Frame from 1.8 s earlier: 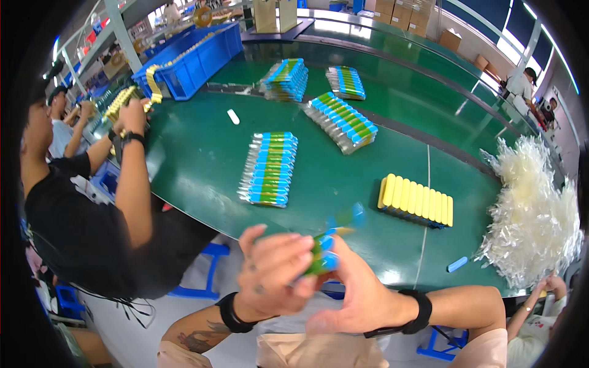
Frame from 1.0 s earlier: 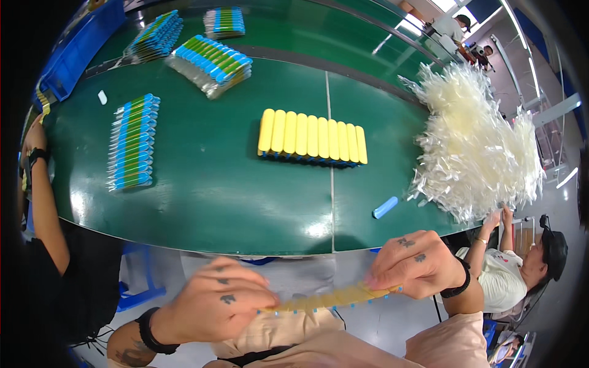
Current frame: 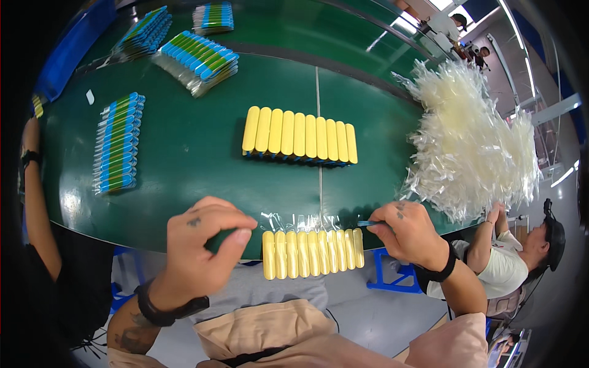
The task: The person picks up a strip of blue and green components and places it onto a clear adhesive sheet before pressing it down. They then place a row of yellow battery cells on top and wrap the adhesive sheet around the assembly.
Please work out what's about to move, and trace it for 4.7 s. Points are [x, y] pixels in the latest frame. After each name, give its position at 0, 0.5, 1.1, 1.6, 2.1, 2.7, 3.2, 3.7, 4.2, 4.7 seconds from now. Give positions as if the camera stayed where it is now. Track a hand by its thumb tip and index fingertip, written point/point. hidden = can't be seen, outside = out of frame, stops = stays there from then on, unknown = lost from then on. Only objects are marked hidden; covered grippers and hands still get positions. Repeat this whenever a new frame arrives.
blue-green strip with yellow back: [313, 253] [313, 253] [313, 253] [308, 246] [323, 234] [295, 225] [298, 223] [308, 226] [306, 227] [310, 226]
small blue scraper stick: [370, 223] [371, 217] [373, 211] [383, 202] stops
left hand: [244, 234]/[249, 227] [225, 215]/[229, 201] [254, 254]/[257, 226] [278, 252]/[276, 225] [283, 233]/[280, 224] [284, 221]/[270, 226] [278, 220]/[267, 225] [279, 219]/[266, 224] [276, 222]/[262, 227] [275, 218]/[269, 217]
right hand: [374, 229]/[380, 220] [253, 229]/[258, 223] [372, 218]/[386, 214] [339, 248]/[335, 209] [355, 228]/[358, 192] [288, 234]/[298, 224] [298, 235]/[310, 220] [310, 237]/[326, 219] [321, 235]/[342, 221] [325, 210]/[352, 210]

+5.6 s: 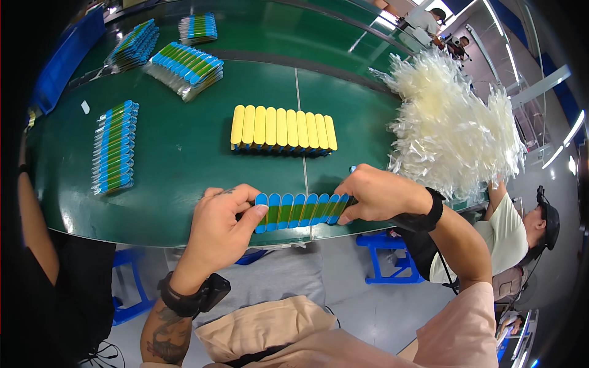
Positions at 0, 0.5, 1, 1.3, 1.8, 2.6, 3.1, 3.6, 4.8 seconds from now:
blue-green strip with yellow back: [303, 211] [305, 214] [303, 214] [300, 224] [298, 227] [284, 121] [283, 128] stops
clear plastic film: [287, 236] [287, 236] [287, 236] [287, 236] [287, 236] [287, 236] [287, 236] [274, 228] [565, 135]
left hand: [260, 207]/[258, 205] [260, 201]/[262, 192] [258, 230]/[272, 201] [258, 244]/[270, 235] [244, 239]/[250, 229] [233, 164]/[232, 118] [251, 158]/[255, 125] [215, 186]/[220, 172] [210, 218]/[212, 203]
right hand: [343, 218]/[340, 207] [313, 194]/[324, 191] [339, 238]/[326, 195] [353, 233]/[345, 229] [353, 225]/[346, 212] [308, 164]/[310, 107] [313, 165]/[310, 115] [275, 245]/[263, 210] unknown

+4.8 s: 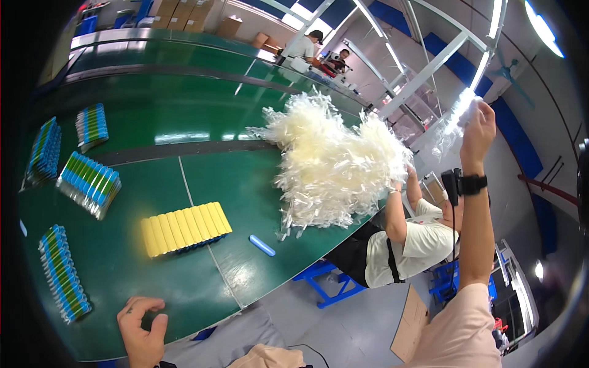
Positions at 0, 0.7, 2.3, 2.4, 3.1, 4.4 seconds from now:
blue-green strip with yellow back: [63, 273] [63, 273] [63, 273] [63, 273] [64, 270] [179, 313]
left hand: [162, 317]/[158, 305] [175, 309]/[168, 296] [81, 309]/[76, 296] [81, 309]/[76, 296] [88, 315]/[76, 296] outside
right hand: [467, 102]/[465, 104] [292, 211]/[284, 197] [132, 336]/[95, 296] [132, 336]/[96, 296] [125, 338]/[91, 301] [190, 357]/[193, 342]

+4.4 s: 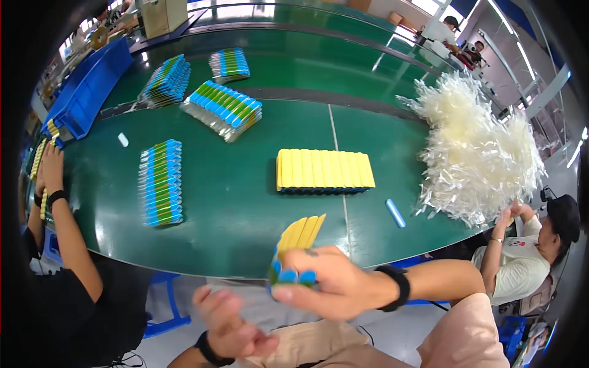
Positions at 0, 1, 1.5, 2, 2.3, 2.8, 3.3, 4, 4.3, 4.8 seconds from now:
blue-green strip with yellow back: [293, 250] [345, 261] [339, 264] [339, 264] [339, 264] [339, 264] [339, 264] [330, 237] [324, 241] [332, 238]
small blue scraper stick: [396, 213] [396, 213] [378, 225] [341, 241] [353, 239] [371, 237] [387, 234] [408, 221] stops
clear plastic film: hidden [333, 242] [331, 256] stops
left hand: [273, 334]/[242, 308] [298, 289]/[306, 272] [277, 246]/[281, 228] [281, 249]/[284, 232] [276, 247]/[279, 230] [270, 245]/[275, 231] [262, 240]/[268, 228] [304, 237]/[298, 234] [304, 234]/[297, 238] [305, 235]/[295, 242]
right hand: [274, 301]/[286, 286] [395, 265]/[389, 259] [384, 230]/[392, 221] [350, 250]/[349, 235] [310, 245]/[312, 238] [339, 248]/[335, 244] [387, 241]/[396, 235] [322, 246]/[326, 235] [319, 244]/[324, 236] [325, 244]/[348, 232]

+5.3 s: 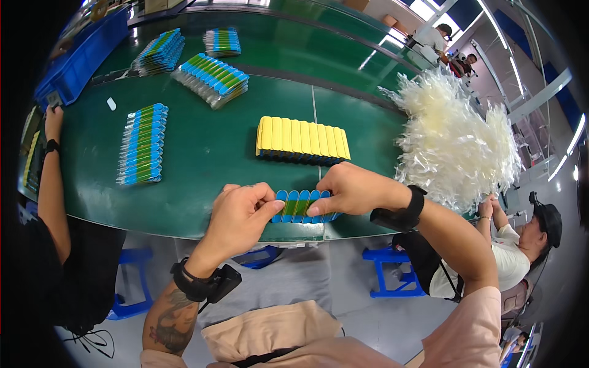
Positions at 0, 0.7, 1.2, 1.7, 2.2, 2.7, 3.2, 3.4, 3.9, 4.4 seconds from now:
blue-green strip with yellow back: [307, 206] [307, 207] [312, 209] [314, 207] [319, 256] [314, 147] [301, 141] stops
clear plastic film: [302, 236] [302, 236] [302, 236] [302, 236] [302, 236] [302, 236] [302, 236] [302, 236] [301, 230] [297, 220]
left hand: [278, 201]/[265, 211] [278, 206]/[265, 213] [279, 201]/[274, 201] [276, 226]/[283, 211] [274, 284]/[285, 280] [272, 137]/[273, 128] [268, 166]/[279, 110] [263, 165]/[269, 109] [255, 205]/[257, 196] [252, 202]/[253, 193]
right hand: [309, 213]/[333, 204] [315, 209]/[345, 199] [314, 212]/[334, 198] [351, 221]/[342, 199] [375, 266]/[375, 265] [338, 139]/[340, 125] [332, 168]/[331, 120] [333, 177]/[335, 127] [289, 231]/[282, 206] [281, 218]/[284, 199]

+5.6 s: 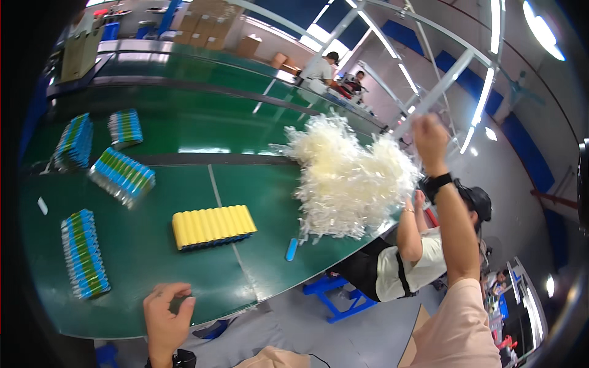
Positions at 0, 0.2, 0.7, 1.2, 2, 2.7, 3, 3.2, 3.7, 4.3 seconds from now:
blue-green strip with yellow back: [85, 253] [85, 253] [85, 253] [85, 253] [33, 209] [214, 301] [257, 327] [273, 314] [257, 296] [255, 298]
left hand: [191, 301]/[186, 288] [201, 298]/[195, 286] [198, 297]/[193, 287] [102, 292]/[93, 276] unknown
right hand: [409, 122]/[417, 132] [338, 171]/[349, 173] [254, 297]/[232, 268] [151, 323]/[119, 283] [128, 320]/[104, 280] [218, 331]/[223, 319] [292, 325]/[292, 315] [312, 300]/[310, 292] [297, 284]/[289, 283] [296, 262]/[293, 255]

